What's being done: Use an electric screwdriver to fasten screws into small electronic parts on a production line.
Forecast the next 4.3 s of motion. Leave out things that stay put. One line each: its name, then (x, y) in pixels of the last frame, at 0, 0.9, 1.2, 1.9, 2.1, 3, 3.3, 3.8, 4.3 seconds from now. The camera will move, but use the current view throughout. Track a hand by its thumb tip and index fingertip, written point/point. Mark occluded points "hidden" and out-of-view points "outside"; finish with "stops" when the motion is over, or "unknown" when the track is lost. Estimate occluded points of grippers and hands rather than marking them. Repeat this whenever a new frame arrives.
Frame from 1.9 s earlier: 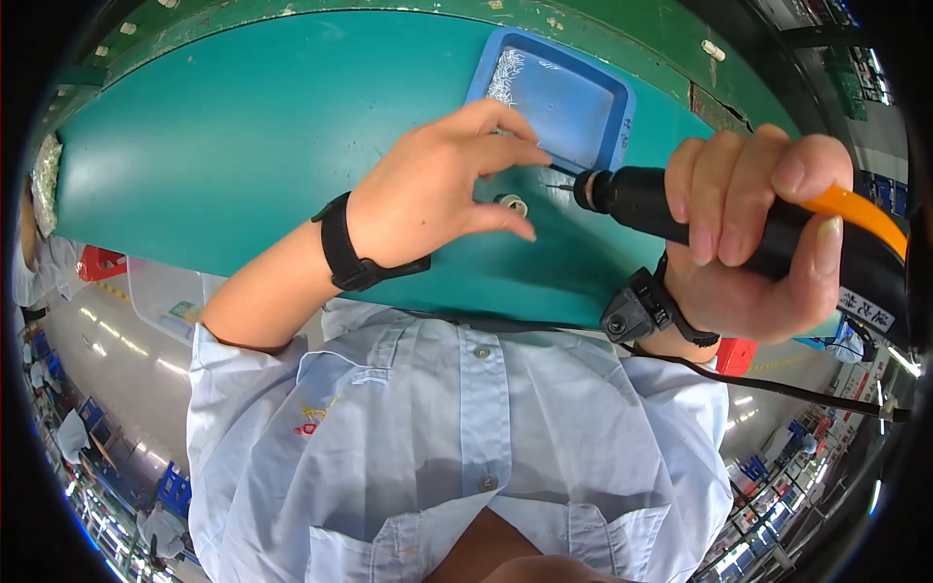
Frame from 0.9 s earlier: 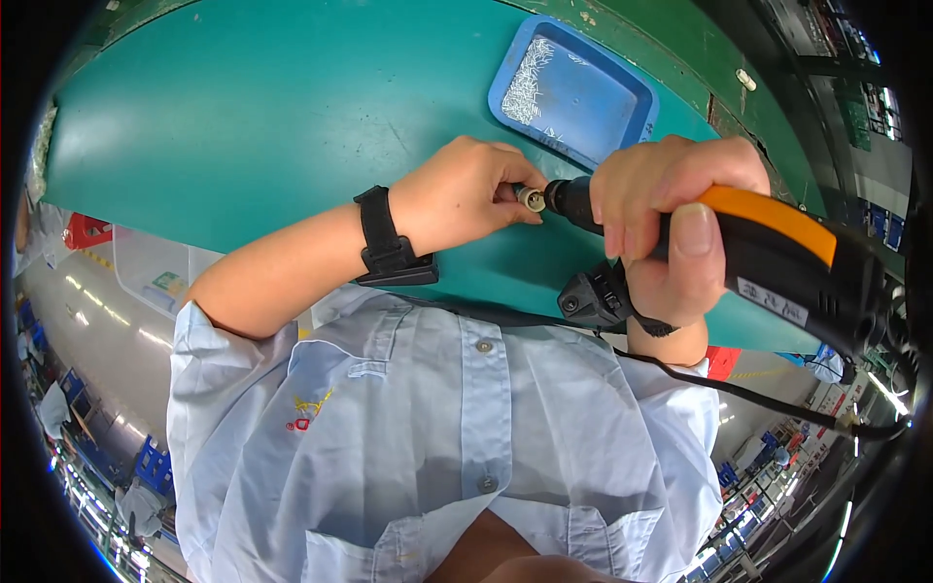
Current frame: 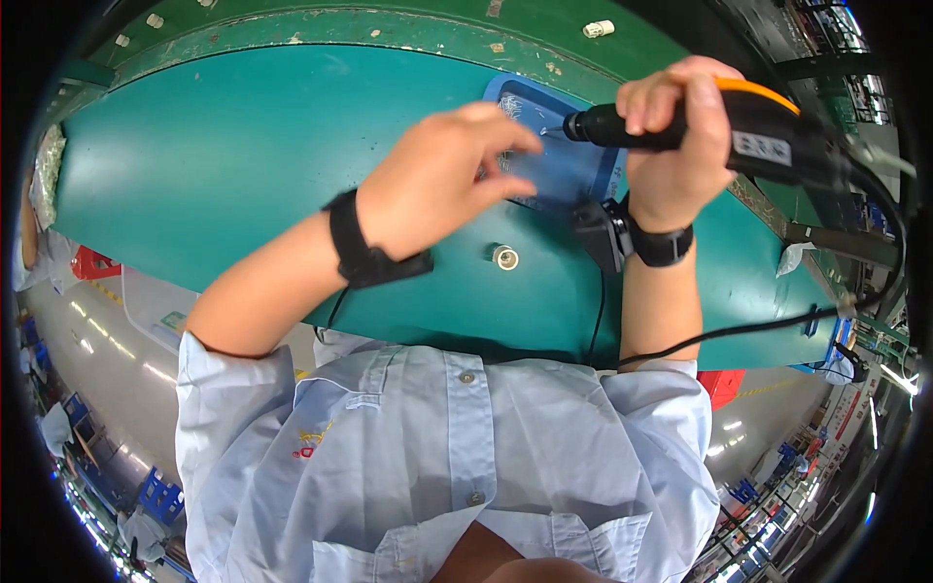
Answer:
black and orange electric screwdriver: (707, 128) (768, 186) (765, 183) (770, 194) (770, 226) (690, 271) (657, 277) (651, 260) (846, 402)
small cream cylindrical socket: (504, 258) (504, 258) (504, 258) (504, 258) (504, 258) (504, 228) (510, 231) (517, 229) outside
left hand: (523, 194)/(528, 154) (540, 138)/(541, 127) (532, 136)/(521, 130) (531, 151)/(532, 140) (542, 179)/(547, 164) (509, 251)/(517, 225) (515, 246)/(522, 226) (522, 246)/(524, 229) outside
right hand: (707, 81)/(673, 65) (826, 174)/(794, 122) (811, 162)/(778, 115) (837, 194)/(807, 136) (849, 245)/(829, 179) (744, 285)/(688, 217) (673, 272)/(642, 216) (649, 260)/(632, 218) unknown

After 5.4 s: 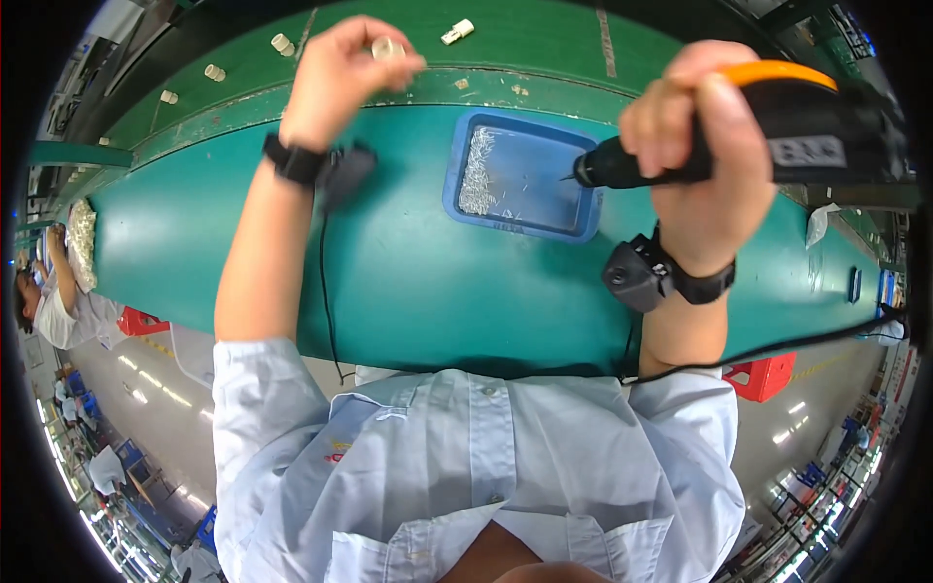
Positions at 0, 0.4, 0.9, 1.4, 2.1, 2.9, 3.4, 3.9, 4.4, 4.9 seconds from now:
black and orange electric screwdriver: (729, 138) (639, 141) (700, 284) (660, 294) (591, 309) (559, 305) (584, 306) (624, 177) (689, 227) (701, 250)
small cream cylindrical socket: (386, 51) (501, 275) (499, 270) (499, 270) (503, 267) (495, 273) (491, 275) (480, 277) stops
left hand: (418, 62)/(408, 48) (508, 288)/(511, 265) (524, 254)/(531, 225) (514, 250)/(516, 235) (514, 280)/(511, 262) (516, 286)/(513, 267) (512, 284)/(512, 266) (515, 293)/(520, 257) (519, 186)/(523, 177) (523, 214)/(525, 201)
right hand: (728, 93)/(680, 72) (587, 111)/(576, 105) (797, 292)/(749, 237) (765, 333)/(712, 271) (605, 311)/(579, 251) (556, 312)/(556, 261) (595, 334)/(578, 281) (613, 140)/(580, 125) (738, 205)/(698, 155) (809, 265)/(749, 212)

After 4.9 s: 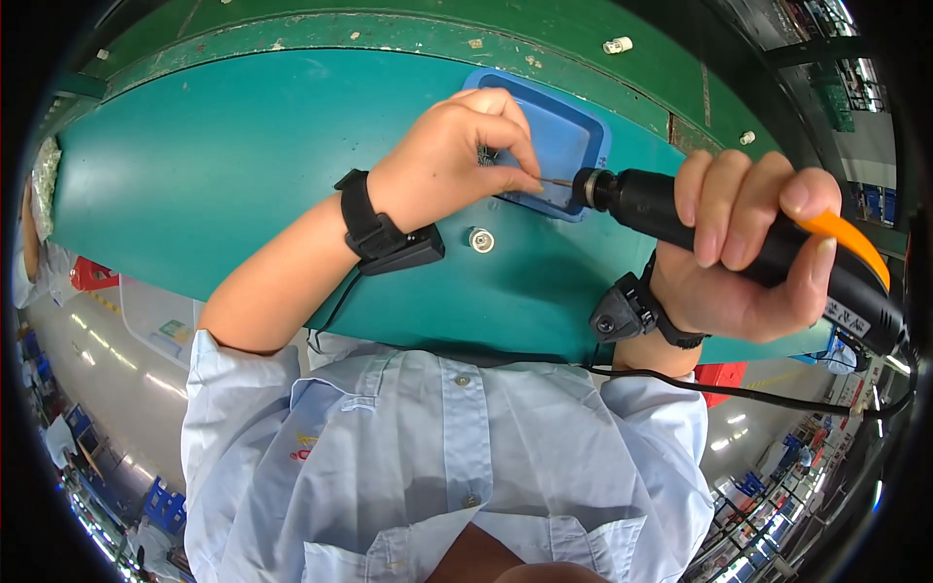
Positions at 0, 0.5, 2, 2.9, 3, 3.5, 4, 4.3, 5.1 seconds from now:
black and orange electric screwdriver: (746, 238) (707, 245) (731, 298) (772, 253) (758, 252) (774, 247) (781, 238) (776, 232) (788, 210)
small cream cylindrical socket: (481, 240) (481, 240) (488, 173) outside stops
small cream cylindrical socket: outside outside outside (419, 72) (359, 147) (375, 168) stops
small cream cylindrical socket: outside outside outside outside outside outside outside (269, 110) (277, 109)
left hand: (526, 186)/(531, 172) (509, 234)/(507, 201) (483, 194)/(490, 169) (430, 103)/(440, 81) (371, 164)/(379, 143) (392, 53)/(379, 21) outside (290, 119)/(291, 99) outside
right hand: (836, 267)/(801, 207) (808, 289)/(761, 210) (772, 389)/(781, 304) (855, 322)/(842, 234) (851, 310)/(834, 225) (840, 288)/(824, 226) (836, 263)/(818, 209) (850, 267)/(833, 202) (859, 230)/(833, 168)

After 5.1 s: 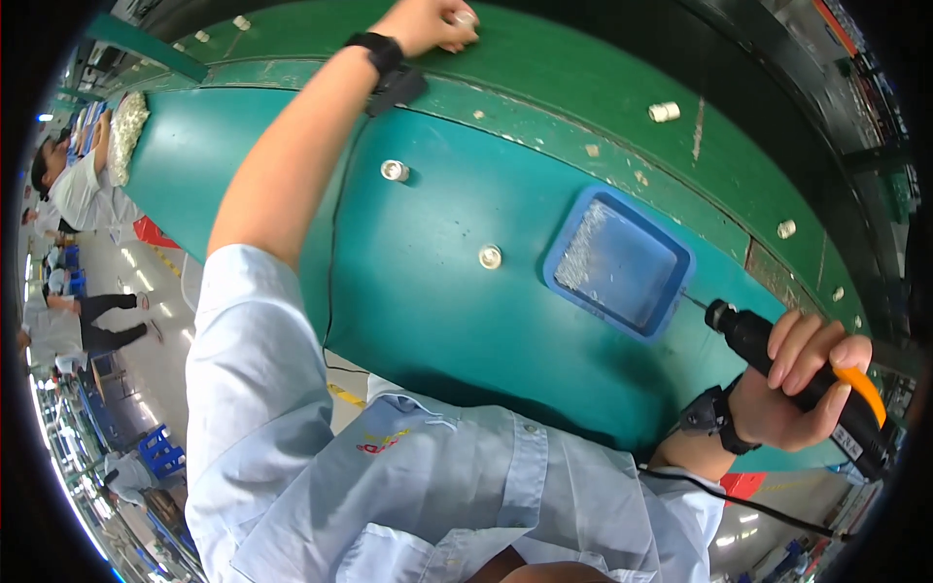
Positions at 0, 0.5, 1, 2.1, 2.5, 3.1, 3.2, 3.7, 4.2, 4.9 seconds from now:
black and orange electric screwdriver: (799, 372) (749, 335) (732, 339) (725, 404) (718, 410) (691, 394) (678, 387) (674, 378) (732, 388) (735, 324)
small cream cylindrical socket: (490, 258) (490, 258) (490, 258) hidden hidden (573, 311) (572, 310) (578, 318) (579, 320) (571, 323)
small cream cylindrical socket: (464, 19) (462, 257) hidden (451, 257) stops
left hand: (470, 34)/(472, 25) (448, 250)/(450, 230) (503, 271)/(508, 222) (592, 330)/(604, 316) (593, 336)/(593, 323) (571, 329)/(581, 309) (570, 326)/(580, 305) (575, 332)/(585, 313) (578, 334)/(586, 314) (599, 272)/(612, 249)
right hand: (842, 395)/(841, 348) (771, 320)/(753, 288) (778, 331)/(766, 301) (782, 446)/(768, 408) (768, 474)/(767, 429) (734, 415)/(715, 371) (713, 395)/(692, 350) (666, 369)/(662, 334) (785, 417)/(763, 383) (769, 308)/(745, 279)

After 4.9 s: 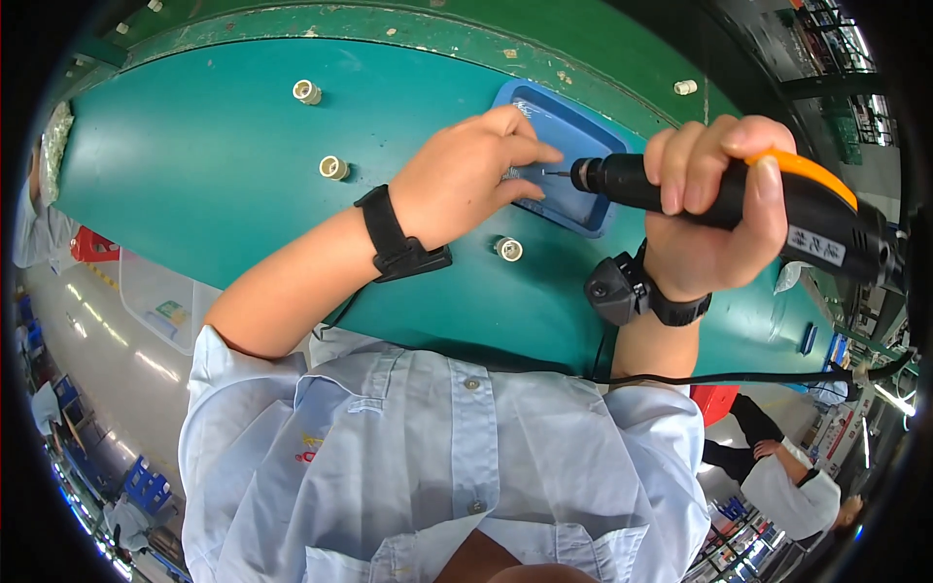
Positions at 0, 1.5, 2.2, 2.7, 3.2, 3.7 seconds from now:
black and orange electric screwdriver: (729, 197) (662, 299) (632, 305) (841, 267) (841, 292) (804, 249)
small cream cylindrical socket: (509, 249) (511, 245) (516, 252) (527, 213) (528, 29) (526, 24)
left hand: (535, 184)/(547, 156) (512, 266)/(516, 242) (515, 268)/(515, 247) (529, 249)/(531, 219) (520, 26)/outside (341, 137)/(322, 91)
right hand: (768, 170)/(729, 134) (684, 295)/(651, 238) (618, 308)/(615, 262) (854, 239)/(829, 198) (884, 310)/(881, 269) (875, 271)/(865, 227)

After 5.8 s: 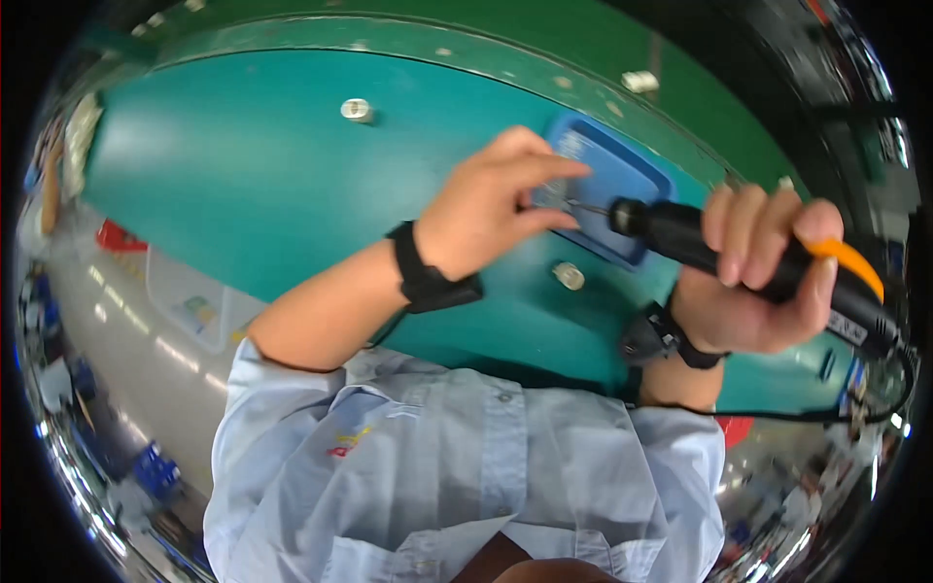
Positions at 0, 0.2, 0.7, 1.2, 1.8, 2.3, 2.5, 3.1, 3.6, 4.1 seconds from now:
black and orange electric screwdriver: (758, 259) (769, 287) (764, 302) (750, 308) (731, 359) (716, 335) (710, 339) (701, 306) (776, 391) (751, 373)
left hand: (569, 227)/(589, 180) (578, 232)/(601, 206) (572, 243)/(571, 226) (571, 244)/(570, 230) (568, 300)/(583, 270) (573, 295)/(582, 274) (573, 296)/(580, 274) (577, 296)/(582, 274) (576, 291)/(595, 275) (574, 291)/(587, 277)
right hand: (837, 285)/(813, 228) (832, 312)/(816, 255) (833, 338)/(819, 283) (833, 369)/(819, 307) (785, 397)/(767, 341) (737, 322)/(712, 284) (709, 323)/(696, 295) (706, 280)/(682, 258) (797, 527)/(882, 378) (796, 500)/(841, 348)

